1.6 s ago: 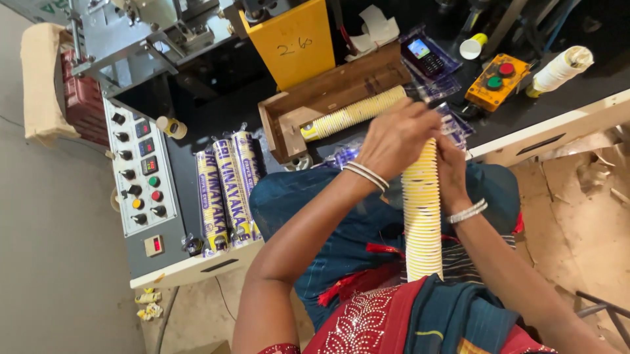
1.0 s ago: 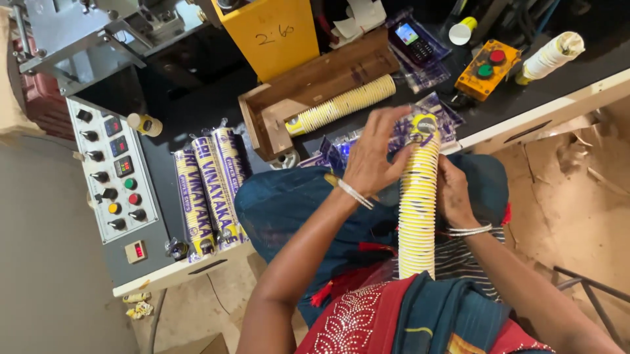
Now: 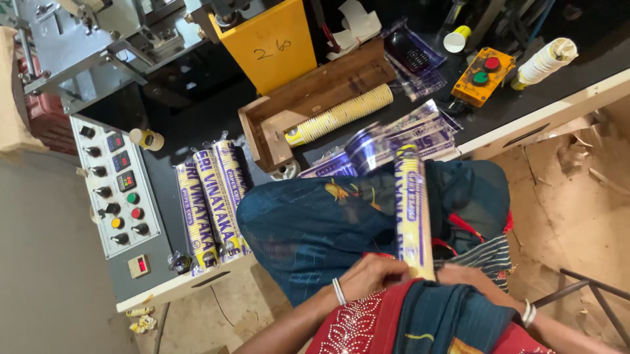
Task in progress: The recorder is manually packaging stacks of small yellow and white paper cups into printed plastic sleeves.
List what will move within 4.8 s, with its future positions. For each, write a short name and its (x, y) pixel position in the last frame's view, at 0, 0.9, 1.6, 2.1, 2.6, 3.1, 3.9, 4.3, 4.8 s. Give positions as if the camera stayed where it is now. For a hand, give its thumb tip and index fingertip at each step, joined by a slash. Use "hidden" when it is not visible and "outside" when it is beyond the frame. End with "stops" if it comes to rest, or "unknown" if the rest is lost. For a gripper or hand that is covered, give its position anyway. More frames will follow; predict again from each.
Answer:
stack of yellow and white paper cups: (413, 214) (421, 140) (502, 155) (503, 279) (436, 190) (485, 196) (480, 219) (479, 154) (430, 133)
printed plastic sleeve: (413, 208) (421, 138) (508, 150) (500, 278) (439, 186) (489, 190) (481, 217) (478, 157) (430, 133)
left hand: (406, 282)/(407, 274) (422, 179)/(403, 113) (348, 141)/(331, 121) (456, 307)/(469, 294) (452, 122)/(467, 129) (482, 128)/(500, 88) (450, 217)/(466, 188) (441, 197)/(429, 211) (423, 85)/(422, 114)
right hand: (445, 285)/(439, 278) (449, 163)/(439, 145) outside (547, 238)/(544, 247) (592, 134)/(570, 129) (538, 132)/(541, 124) (503, 193)/(493, 179) (530, 132)/(528, 113) (487, 106)/(480, 93)

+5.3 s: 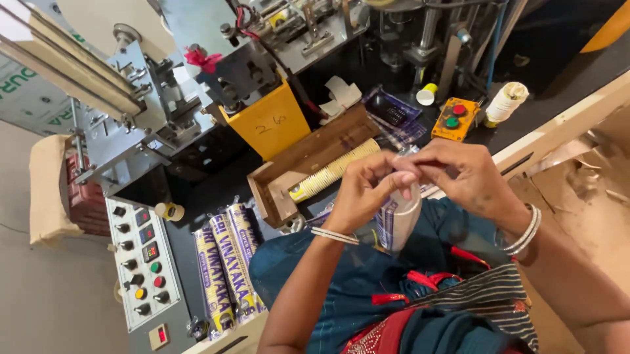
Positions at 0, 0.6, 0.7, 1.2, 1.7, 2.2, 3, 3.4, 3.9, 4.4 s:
stack of yellow and white paper cups: (398, 216) (391, 214) (400, 204) (391, 248) (280, 194) (202, 271) hidden hidden hidden hidden
printed plastic sleeve: (398, 216) (391, 214) (400, 204) (391, 248) (280, 194) (202, 271) hidden hidden hidden hidden
stack of yellow and white paper cups: (333, 171) (333, 171) (333, 171) (333, 171) (333, 171) (333, 171) (305, 159) (301, 165) stops
stack of yellow and white paper cups: outside outside outside outside outside outside outside outside outside (363, 19)
left hand: (412, 179)/(414, 178) (387, 183)/(380, 176) (377, 177)/(370, 169) (364, 215)/(364, 211) (296, 241)/(261, 221) (210, 264)/(202, 258) (308, 195)/(298, 176) (317, 199)/(315, 184) (325, 205)/(325, 195) (315, 187)/(314, 175)
right hand: (423, 170)/(415, 160) (386, 221)/(384, 170) (377, 221)/(384, 178) (402, 210)/(403, 206) (365, 164)/(365, 160) (392, 166)/(393, 160) (356, 150)/(356, 137) (341, 30)/outside outside outside

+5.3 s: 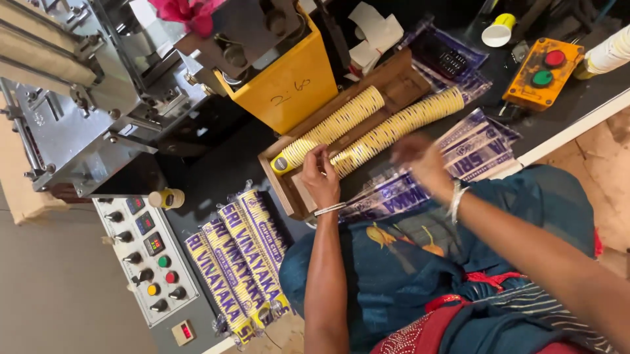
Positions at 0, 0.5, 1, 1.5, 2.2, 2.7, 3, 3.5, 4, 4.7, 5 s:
printed plastic sleeve: hidden hidden (429, 178) (429, 178) (468, 183) (454, 194) (444, 189) (438, 173) (455, 172) (451, 198) (426, 211)
stack of yellow and white paper cups: (396, 128) (382, 142) (403, 148) stops
left hand: (324, 154)/(323, 148) (415, 144)/(428, 119) (432, 209)/(436, 168) (433, 205)/(425, 166) (473, 177)/(470, 171) (464, 191)/(455, 188) (445, 188)/(444, 188) (431, 199)/(426, 184) (456, 178)/(448, 164) (471, 195)/(466, 190) (475, 207)/(460, 200)
right hand: (402, 163)/(396, 153) (438, 114)/(448, 85) (479, 158)/(483, 146) (477, 154)/(480, 148) (498, 190)/(509, 169) (486, 196)/(482, 190) (462, 206)/(466, 202) (480, 162)/(488, 141) (485, 182)/(489, 182) (476, 193)/(489, 196) (471, 205)/(487, 208)

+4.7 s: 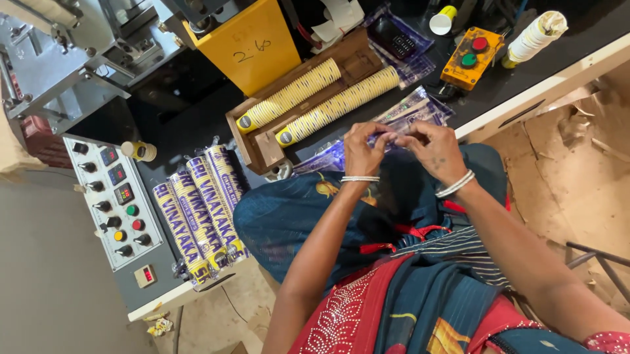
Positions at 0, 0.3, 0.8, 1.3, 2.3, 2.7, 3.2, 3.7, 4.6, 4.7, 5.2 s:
stack of yellow and white paper cups: (288, 95) (288, 95) (288, 95) (288, 95) (347, 131) (396, 194) (400, 209) (403, 191) (446, 258) (466, 261) (450, 175)
printed plastic sleeve: (379, 141) (354, 148) (337, 147) (374, 134) (308, 143) (352, 137) (367, 165) (401, 175) (440, 243) (464, 249) (445, 168)
left hand: (392, 134)/(389, 131) (390, 139)/(379, 135) (372, 147)/(366, 137) (364, 140)/(362, 141) (284, 120)/(280, 122) (333, 108)/(333, 102) (390, 129)/(395, 124) (413, 259)/(413, 258) (395, 176)/(409, 133) (418, 203)/(425, 172) (403, 182)/(394, 134)
right hand: (399, 136)/(412, 141) (392, 144)/(406, 147) (387, 140)/(385, 129) (405, 116)/(406, 112) (376, 140)/(360, 131) (398, 153)/(388, 140) (392, 176)/(375, 153) (433, 233)/(430, 226) (480, 179)/(477, 177) (510, 171)/(498, 165) (515, 158)/(502, 153)

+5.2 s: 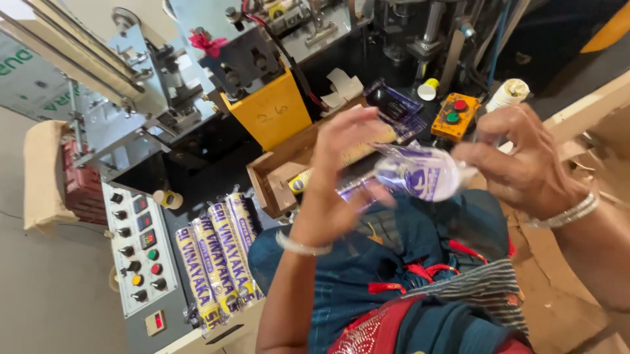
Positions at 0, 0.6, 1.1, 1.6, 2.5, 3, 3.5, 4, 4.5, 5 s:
stack of yellow and white paper cups: (421, 175) (382, 102) (409, 186) (412, 220) (404, 228) (381, 237) (226, 199) (230, 224) stops
printed plastic sleeve: (418, 172) (383, 108) (407, 186) (411, 220) (405, 228) (381, 238) (226, 199) (230, 224) stops
stack of yellow and white paper cups: (345, 157) (345, 157) (345, 157) (345, 157) (345, 157) (345, 157) (345, 157) (321, 142) (309, 116) (298, 130)
left hand: (376, 163)/(367, 132) (400, 202)/(402, 206) (391, 154)/(399, 169) (423, 172)/(424, 171) (407, 177)/(397, 171) (352, 219)/(351, 213) (257, 224)/(220, 219) (293, 188)/(285, 172) (285, 165)/(274, 145) (322, 144)/(335, 118)
right hand: (470, 161)/(456, 155) (473, 152)/(463, 143) (458, 152)/(443, 150) (438, 169)/(432, 163) (426, 182)/(419, 164) (414, 218)/(423, 225) (381, 155)/(379, 154) (397, 140)/(404, 127) (374, 122)/(378, 109) (349, 127)/(355, 119)

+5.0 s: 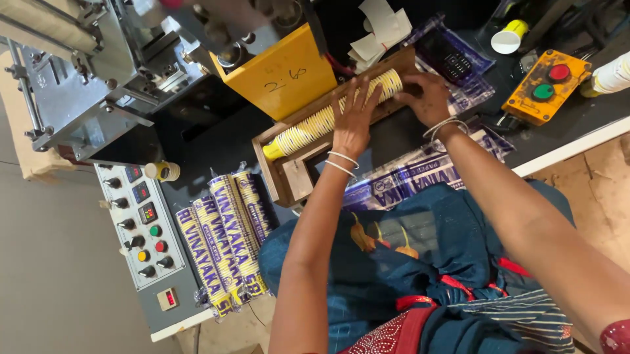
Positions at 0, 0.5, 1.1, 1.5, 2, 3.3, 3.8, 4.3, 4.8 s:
short stack of paper cups: hidden (444, 101) (341, 169) stops
printed plastic sleeve: hidden hidden (418, 174) (418, 174) (418, 174) (414, 175) (418, 184) (380, 185) (380, 180)
left hand: (356, 117)/(378, 85) (389, 144)/(400, 121) outside (619, 330)/outside (430, 203)/(427, 179) (435, 183)/(435, 181) (414, 181)/(413, 175) (401, 197)/(394, 199) (374, 188)/(373, 197)
right hand: (396, 96)/(404, 82) (430, 105)/(440, 101) (466, 165)/(478, 143) (465, 157)/(471, 150) (465, 162)/(465, 155) (452, 198)/(454, 196) (446, 198)/(443, 185) (408, 198)/(405, 182) (403, 209)/(403, 192)

